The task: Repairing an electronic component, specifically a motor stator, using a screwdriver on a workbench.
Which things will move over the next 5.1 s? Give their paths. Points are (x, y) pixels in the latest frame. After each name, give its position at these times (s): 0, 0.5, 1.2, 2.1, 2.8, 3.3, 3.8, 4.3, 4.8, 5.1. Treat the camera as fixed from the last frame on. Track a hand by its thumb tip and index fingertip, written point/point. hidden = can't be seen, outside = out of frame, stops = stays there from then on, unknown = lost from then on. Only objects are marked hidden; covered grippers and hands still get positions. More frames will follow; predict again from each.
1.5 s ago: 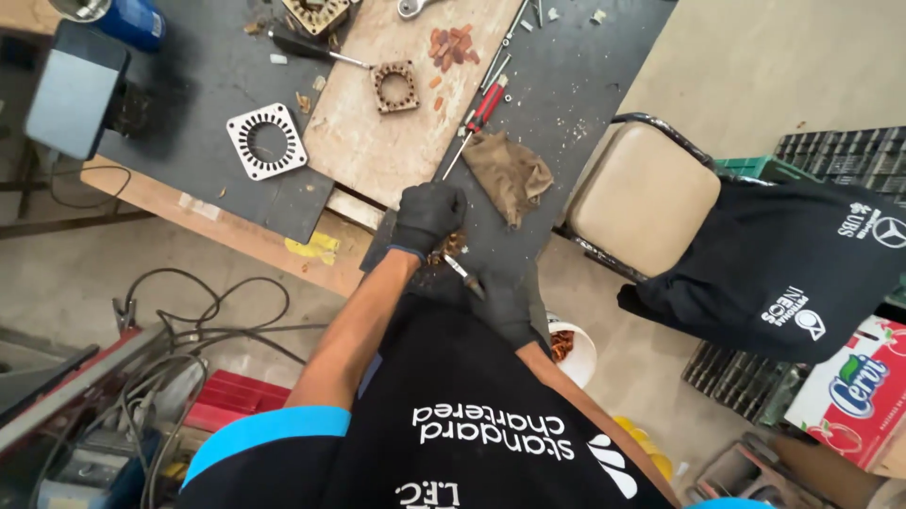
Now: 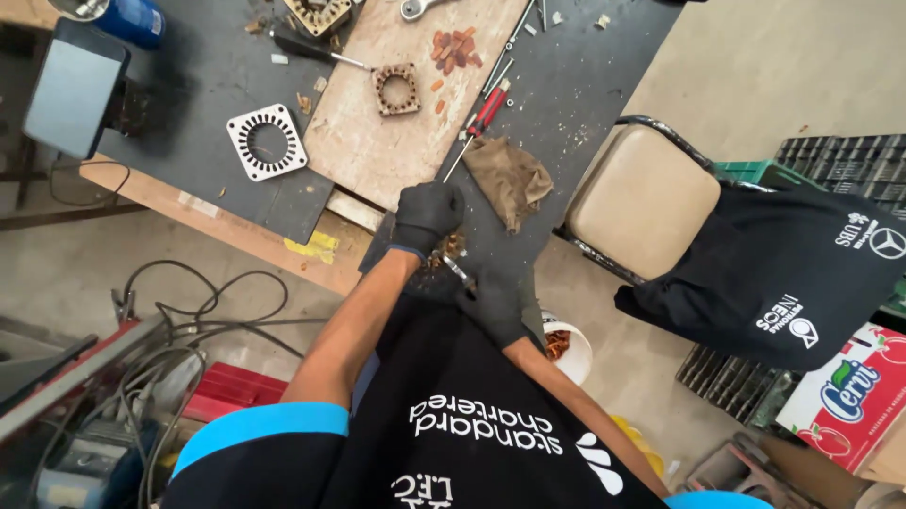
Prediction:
dark-handled metal pliers: (463, 276) (459, 282) (471, 279) (468, 268) (470, 273) (480, 277) stops
left hand: (460, 199)/(450, 208) (457, 204)/(444, 212) (449, 192)/(442, 205) (447, 185)/(439, 199) (447, 190)/(443, 201) (478, 207)/(466, 210) stops
right hand: (457, 297)/(473, 281) (450, 302)/(471, 279) (464, 299)/(474, 277) (473, 289)/(479, 273) (471, 286)/(477, 273) (480, 297)/(491, 285) (477, 295)/(487, 283) (483, 298)/(492, 286) (478, 297)/(490, 289) (476, 295)/(488, 267)

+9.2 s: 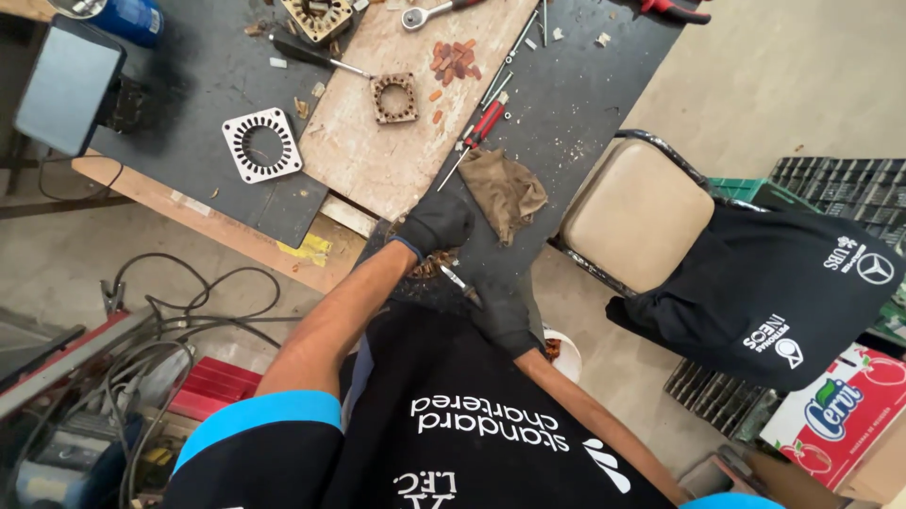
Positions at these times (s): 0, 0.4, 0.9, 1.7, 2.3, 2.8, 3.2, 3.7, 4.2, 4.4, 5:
left hand: (475, 225)/(465, 222) (474, 227)/(465, 223) (472, 226)/(464, 224) (473, 227)/(465, 220) (470, 221)/(455, 216) (467, 220)/(452, 218) (467, 219)/(451, 218) (461, 223)/(443, 217) (464, 223)/(448, 223) (464, 226)/(451, 225) (466, 228)/(456, 224)

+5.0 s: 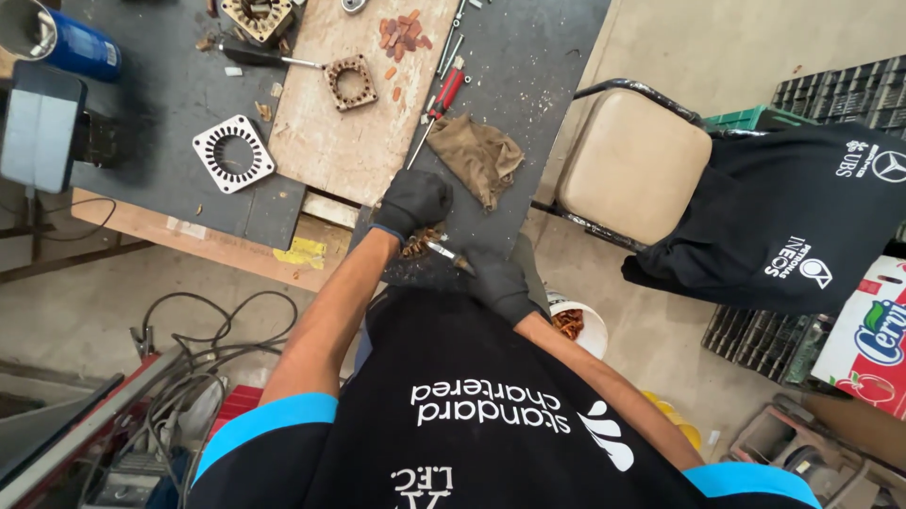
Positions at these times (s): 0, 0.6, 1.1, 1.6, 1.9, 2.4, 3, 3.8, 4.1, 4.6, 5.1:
right hand: (459, 281)/(463, 248) (458, 277)/(466, 254) (460, 286)/(469, 266) (457, 276)/(468, 258) (460, 274)/(466, 255) (457, 277)/(467, 257) (456, 277)/(468, 261) (461, 276)/(468, 251) (461, 278)/(469, 252) (463, 285)/(467, 262) (462, 270)/(467, 247)

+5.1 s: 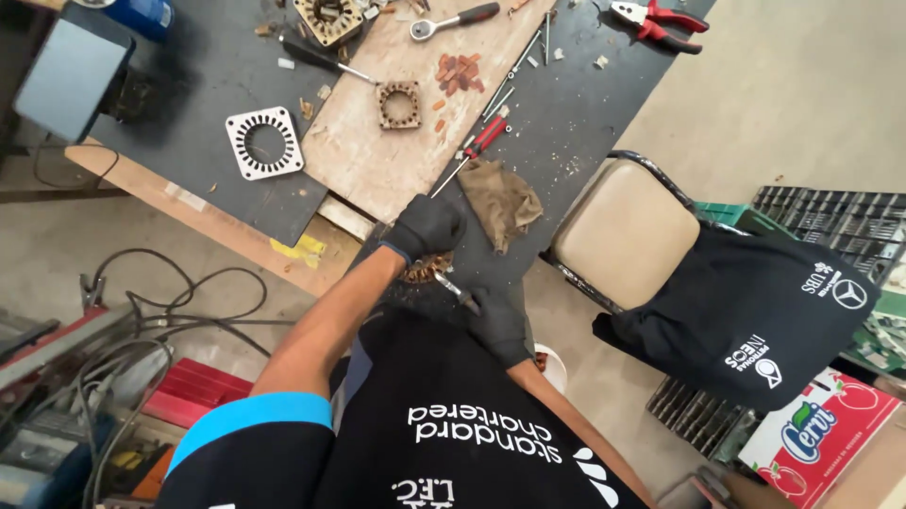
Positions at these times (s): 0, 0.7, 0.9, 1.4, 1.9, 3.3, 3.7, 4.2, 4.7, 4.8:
left hand: (464, 227)/(452, 227) (472, 236)/(462, 234) (476, 237)/(463, 235) (472, 241)/(463, 237) (473, 238)/(463, 237) (466, 241)/(455, 238) (453, 251)/(443, 246) (465, 243)/(456, 238) (475, 243)/(463, 240) (475, 245)/(464, 243)
right hand: (463, 308)/(472, 287) (459, 306)/(468, 287) (462, 312)/(471, 291) (459, 320)/(468, 299) (457, 316)/(469, 299) (461, 304)/(474, 295) (458, 305)/(471, 293) (446, 317)/(463, 300) (453, 311)/(467, 302) (452, 310)/(466, 301)

